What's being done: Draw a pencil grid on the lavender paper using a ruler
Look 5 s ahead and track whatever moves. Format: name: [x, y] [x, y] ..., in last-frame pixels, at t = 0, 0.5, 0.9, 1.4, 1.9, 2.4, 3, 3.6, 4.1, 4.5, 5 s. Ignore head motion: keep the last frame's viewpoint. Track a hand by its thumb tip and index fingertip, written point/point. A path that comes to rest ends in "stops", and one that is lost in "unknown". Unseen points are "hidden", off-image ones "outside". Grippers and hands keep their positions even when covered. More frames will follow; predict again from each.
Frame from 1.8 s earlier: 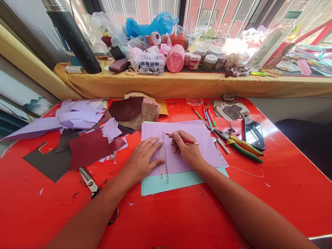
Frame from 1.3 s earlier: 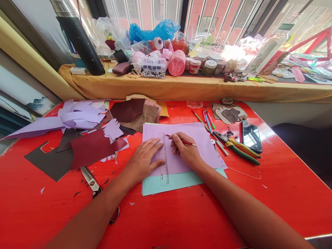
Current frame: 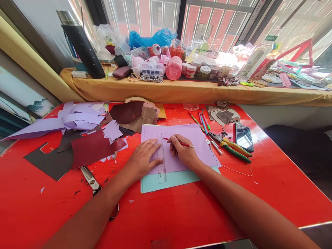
red pencil: [178, 142] [183, 155] [187, 167] [189, 173] [189, 174] [184, 141] [179, 138] [179, 138] [179, 138] [179, 138] [183, 139]
right hand: [170, 135]/[168, 143] [174, 147]/[172, 157] [176, 158]/[174, 169] [177, 164]/[176, 176] [177, 164]/[176, 176] [174, 132]/[171, 141] [171, 129]/[169, 138] [170, 130]/[168, 139] [170, 130]/[168, 139] [170, 131]/[168, 140] [174, 129]/[172, 140]

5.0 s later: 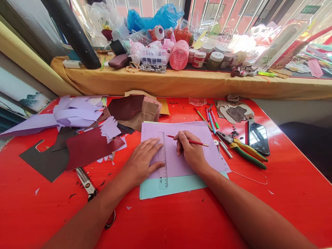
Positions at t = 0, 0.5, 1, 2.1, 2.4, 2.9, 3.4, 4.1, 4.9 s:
red pencil: [188, 141] [188, 141] [187, 142] [185, 147] [186, 155] [190, 150] [192, 151] [200, 152] [207, 158]
clear plastic ruler: [162, 160] [160, 163] [164, 167] [160, 181] [161, 182] [169, 174] [175, 170] [178, 171] [182, 170]
left hand: [163, 163]/[163, 144] [161, 161]/[158, 149] [155, 160]/[158, 154] [153, 167]/[153, 164] [153, 170]/[153, 164] [156, 169]/[151, 165] [164, 173]/[160, 167] [159, 162]/[159, 160] [167, 196]/[163, 175]
right hand: [178, 129]/[175, 141] [179, 130]/[175, 141] [178, 131]/[174, 142] [174, 136]/[172, 148] [175, 144]/[173, 157] [182, 139]/[178, 151] [183, 140]/[180, 152] [189, 142]/[186, 155] [194, 147]/[190, 159]

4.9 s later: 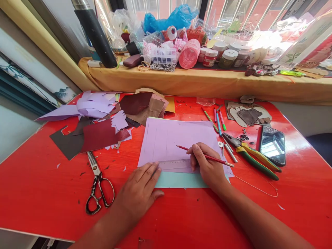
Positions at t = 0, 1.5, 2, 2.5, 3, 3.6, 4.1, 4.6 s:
clear plastic ruler: [178, 166] [174, 168] [174, 167] [172, 166] stops
left hand: [161, 188]/[160, 169] [157, 184]/[161, 170] [156, 182]/[160, 169] stops
right hand: [192, 144]/[188, 156] [184, 148]/[183, 163] [184, 148]/[183, 163] [186, 146]/[184, 161] [186, 145]/[184, 160] stops

